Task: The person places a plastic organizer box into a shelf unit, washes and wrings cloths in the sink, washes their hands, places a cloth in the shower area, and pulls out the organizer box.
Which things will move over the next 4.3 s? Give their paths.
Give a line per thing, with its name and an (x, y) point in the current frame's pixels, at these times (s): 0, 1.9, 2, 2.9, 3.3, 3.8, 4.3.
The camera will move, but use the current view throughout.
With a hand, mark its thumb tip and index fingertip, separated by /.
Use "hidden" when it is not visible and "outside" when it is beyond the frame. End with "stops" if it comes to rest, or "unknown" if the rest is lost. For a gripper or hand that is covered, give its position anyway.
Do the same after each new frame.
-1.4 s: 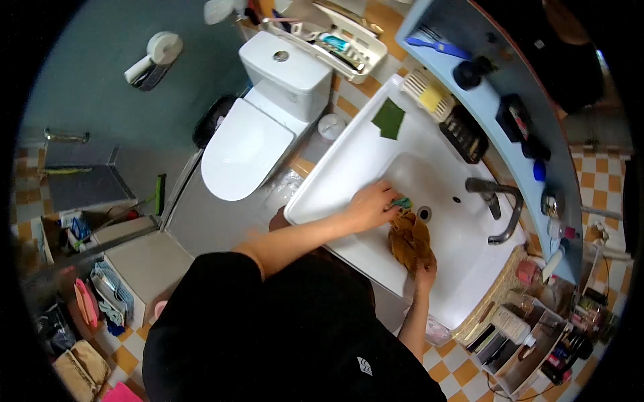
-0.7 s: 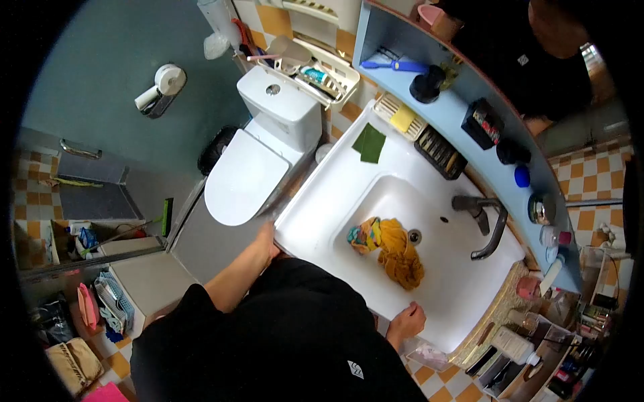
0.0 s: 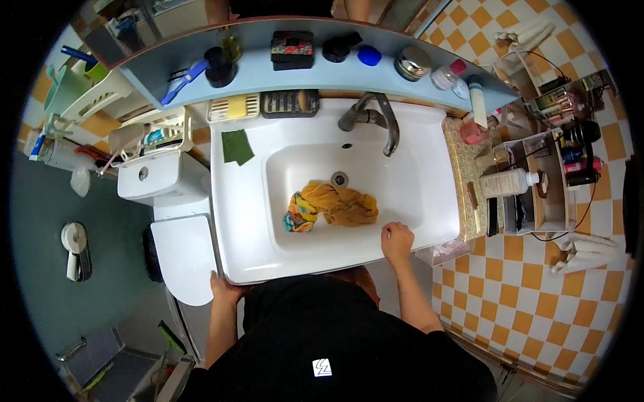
left hand: (211, 268)/(229, 264) (343, 166)/(357, 169) (348, 169)/(359, 171) (339, 202)/(344, 198) (340, 188)/(343, 182) (287, 220)/(290, 207) (224, 219)/(217, 206)
right hand: (387, 229)/(389, 228) (351, 176)/(347, 174) (365, 167)/(357, 169) (358, 190)/(358, 193) (378, 152)/(382, 160) (325, 219)/(330, 209) (369, 226)/(373, 216)

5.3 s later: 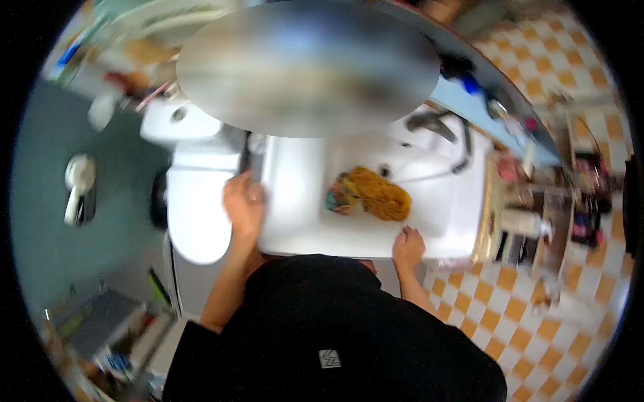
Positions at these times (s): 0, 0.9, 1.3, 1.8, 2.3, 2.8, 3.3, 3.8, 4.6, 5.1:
left hand: (254, 184)/(250, 175) (271, 201)/(257, 204) (270, 200)/(258, 210) (270, 202)/(259, 211) (275, 201)/(257, 209) (278, 206)/(262, 219) (277, 207)/(262, 220) (270, 207)/(258, 219) stops
right hand: (404, 234)/(407, 230) (444, 222)/(450, 215) (462, 248)/(464, 253) (458, 244)/(456, 255) (452, 241)/(450, 257) (454, 240)/(451, 254) (456, 238)/(453, 254) (458, 237)/(454, 245) (426, 166)/(430, 176) (424, 167)/(420, 160)

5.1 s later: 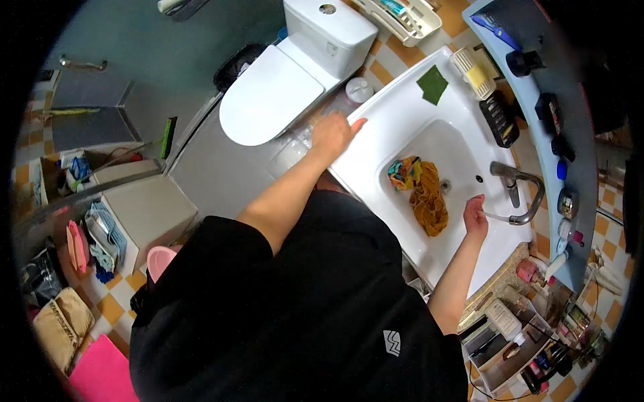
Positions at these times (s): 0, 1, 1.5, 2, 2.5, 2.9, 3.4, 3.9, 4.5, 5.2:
mustard yellow cloth: (428, 198) (428, 198) (428, 198) (441, 212) (433, 182) (460, 208) (468, 243) (474, 227) (477, 234) (473, 251)
left hand: (365, 123)/(341, 127) (325, 171)/(333, 168) (323, 152)/(314, 144) (431, 204)/(428, 186) (463, 186)/(465, 196) (489, 204)/(485, 207) (485, 220)/(481, 229) (486, 218)/(477, 212) (477, 207)/(475, 214) (483, 237)/(476, 233)
right hand: (482, 206)/(483, 198) (482, 195)/(483, 185) (447, 211)/(454, 203) (486, 233)/(480, 223) (454, 204)/(461, 201) (470, 218)/(475, 223) (479, 217)/(477, 214) (469, 224)/(467, 222) (486, 237)/(487, 227) (494, 222)/(483, 212)

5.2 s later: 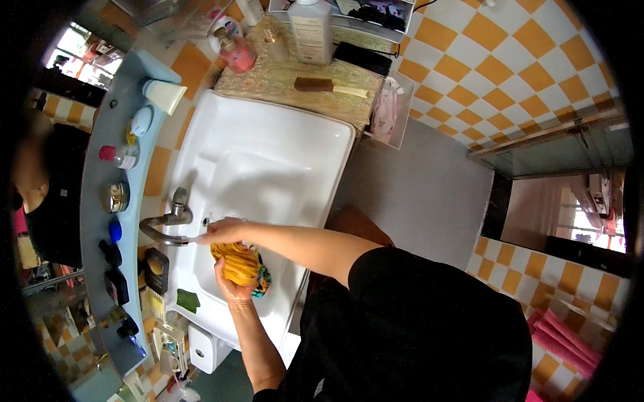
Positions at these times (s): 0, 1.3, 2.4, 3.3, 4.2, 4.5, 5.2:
mustard yellow cloth: (236, 263) (241, 267) (246, 245) (229, 315) (241, 287) (219, 348) (224, 338)
left hand: (220, 259)/(229, 243) (233, 254)/(250, 252) (267, 240)/(261, 236) (220, 327)/(224, 322) (252, 284)/(252, 275) (210, 332)/(228, 316) (218, 323)/(235, 315)
right hand: (204, 247)/(212, 241) (218, 231)/(222, 247) (226, 238)/(222, 230) (213, 271)/(216, 282) (223, 280)/(214, 277) (184, 337)/(176, 322) (191, 322)/(189, 318)

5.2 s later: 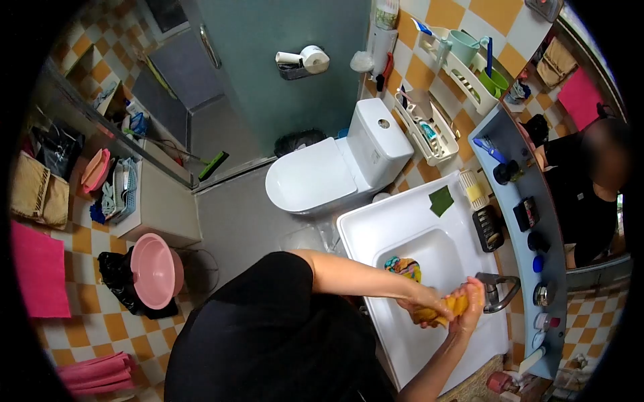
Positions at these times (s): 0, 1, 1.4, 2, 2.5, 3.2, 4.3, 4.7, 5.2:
mustard yellow cloth: (444, 308) (430, 290) (429, 295) (410, 254) (393, 244) (376, 230) (369, 216) (362, 221) (362, 221)
multicolored patterned cloth: (404, 268) (404, 268) (404, 268) (404, 268) (404, 268) (404, 268) (403, 278) (426, 303) (438, 299)
left hand: (453, 317)/(440, 324) (425, 304)/(420, 290) (426, 272)/(425, 278) (368, 166)/(387, 168) (399, 227)/(417, 220) (390, 206)/(400, 209) (400, 263)/(407, 244) (435, 285)/(421, 301) (453, 292)/(455, 300)
right hand: (470, 285)/(470, 279) (447, 299)/(439, 296) (454, 309)/(451, 294) (486, 304)/(484, 289) (448, 266)/(442, 248) (382, 258)/(388, 236) (392, 279)/(396, 275) (454, 304)/(440, 299) (452, 305)/(456, 301)

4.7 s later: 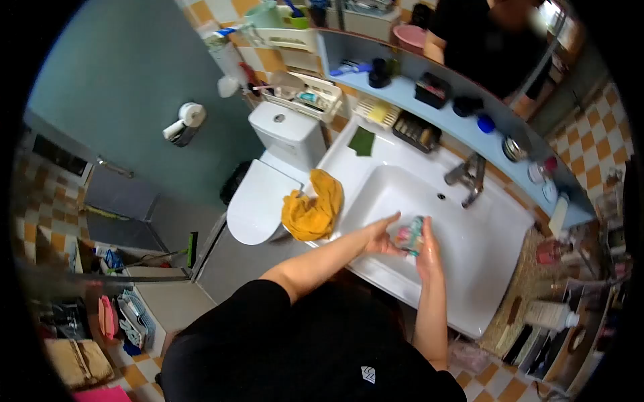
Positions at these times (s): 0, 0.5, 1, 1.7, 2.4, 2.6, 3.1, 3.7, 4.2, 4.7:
multicolored patterned cloth: (411, 236) (424, 225) (442, 227) (437, 231) (434, 245) (430, 243) (430, 235) (400, 217) (315, 187) (282, 160)
left hand: (400, 217)/(402, 238) (425, 210)/(432, 216) (429, 222)/(437, 228) (454, 248)/(441, 249) (431, 254)/(426, 254) (425, 249)/(419, 253) (421, 244)/(417, 241) (377, 222)/(381, 193) (314, 171)/(330, 174) (283, 173)/(293, 169)
right hand: (426, 222)/(410, 227) (424, 225)/(427, 218) (460, 213)/(445, 227) (459, 216)/(436, 217) (449, 210)/(447, 233) (452, 212)/(445, 232) (448, 218)/(442, 226) (419, 214)/(420, 207) (371, 179)/(373, 170) (366, 158)/(368, 155)

